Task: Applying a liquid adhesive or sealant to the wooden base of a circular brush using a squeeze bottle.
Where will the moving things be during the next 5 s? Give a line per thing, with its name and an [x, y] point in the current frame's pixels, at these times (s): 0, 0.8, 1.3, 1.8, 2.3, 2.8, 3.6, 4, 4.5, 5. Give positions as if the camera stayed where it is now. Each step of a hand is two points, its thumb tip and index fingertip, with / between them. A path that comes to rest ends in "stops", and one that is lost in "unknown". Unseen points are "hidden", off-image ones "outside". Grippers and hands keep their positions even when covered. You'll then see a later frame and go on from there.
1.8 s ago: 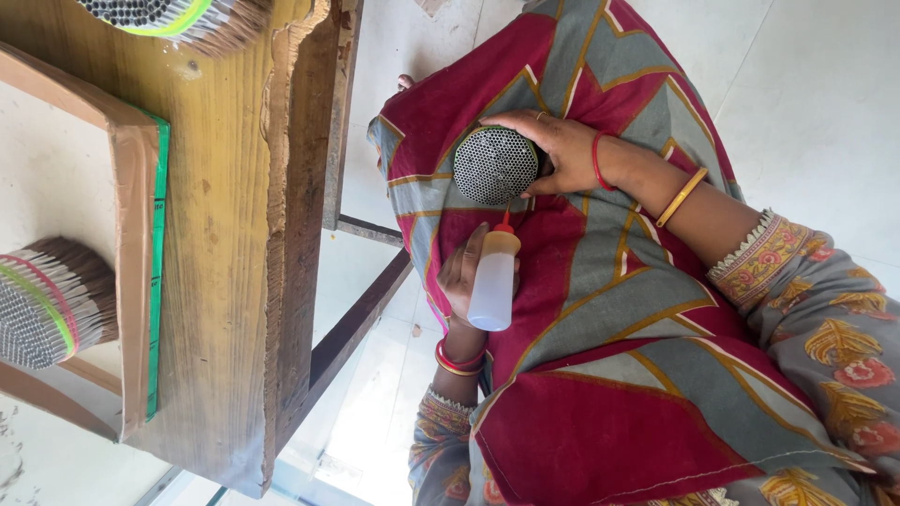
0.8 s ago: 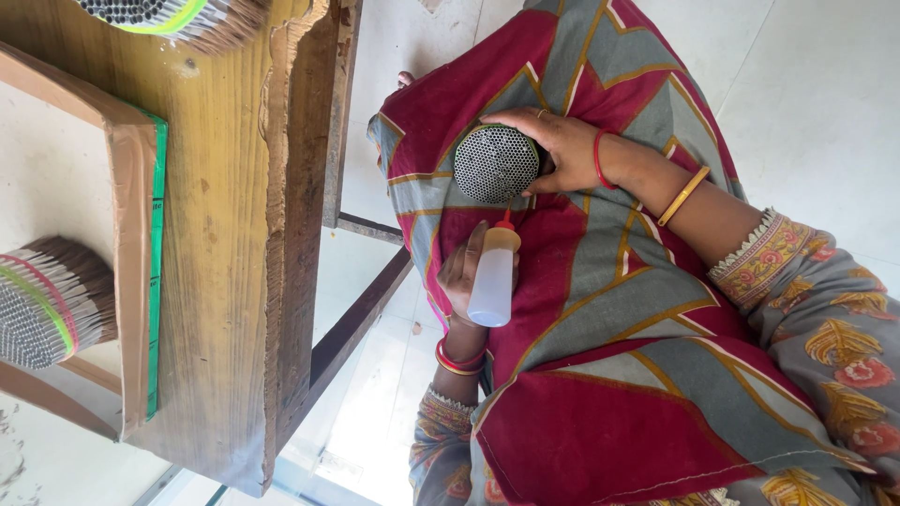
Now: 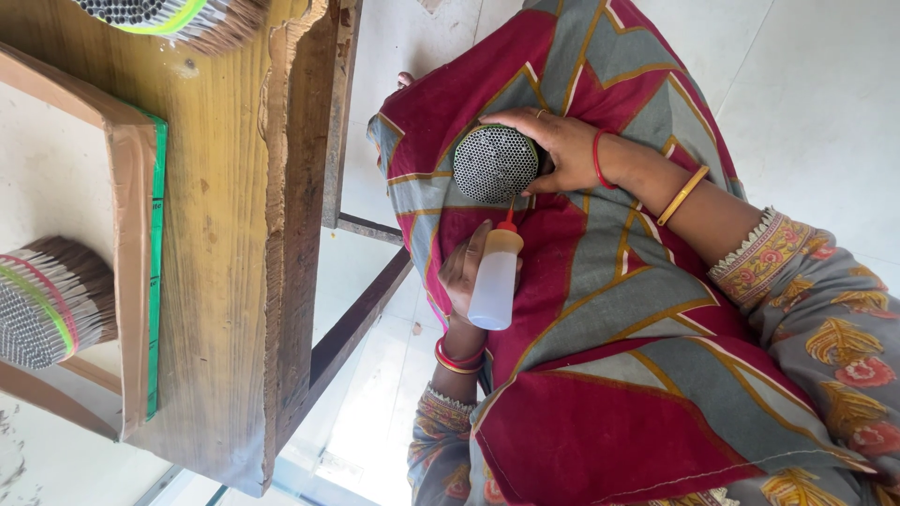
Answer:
translucent squeeze bottle with red nozzle: [496, 274] [472, 263] [470, 229] [476, 231] [476, 233] [478, 234] [440, 236] [442, 235] [466, 229] [474, 231]
left hand: [524, 254]/[489, 231] [495, 244]/[478, 227] [494, 204]/[460, 181] [501, 207]/[457, 186] [500, 208]/[459, 187] [505, 210]/[464, 185] [460, 220]/[443, 190] [462, 217]/[442, 187] [489, 203]/[461, 190] [495, 204]/[458, 189]

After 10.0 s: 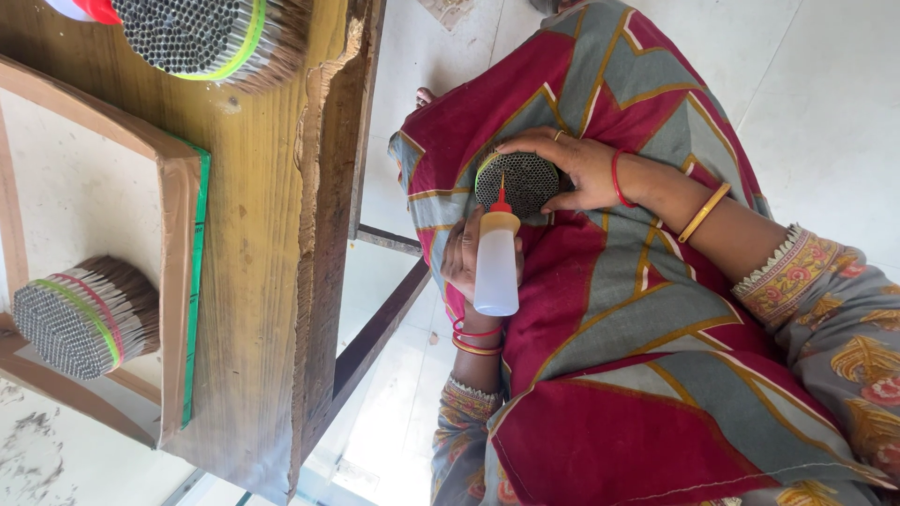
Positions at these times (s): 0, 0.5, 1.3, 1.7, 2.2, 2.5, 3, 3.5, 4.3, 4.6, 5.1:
translucent squeeze bottle with red nozzle: [496, 259] [498, 258] [469, 259] [485, 261] [503, 256] [504, 258] [501, 256] [499, 257] [496, 258] stops
left hand: [521, 234]/[477, 215] [523, 233]/[481, 216] [492, 241]/[465, 216] [509, 239]/[487, 221] [527, 231]/[487, 207] [529, 233]/[489, 212] [522, 230]/[491, 215] [522, 232]/[484, 217] [519, 235]/[477, 217] stops

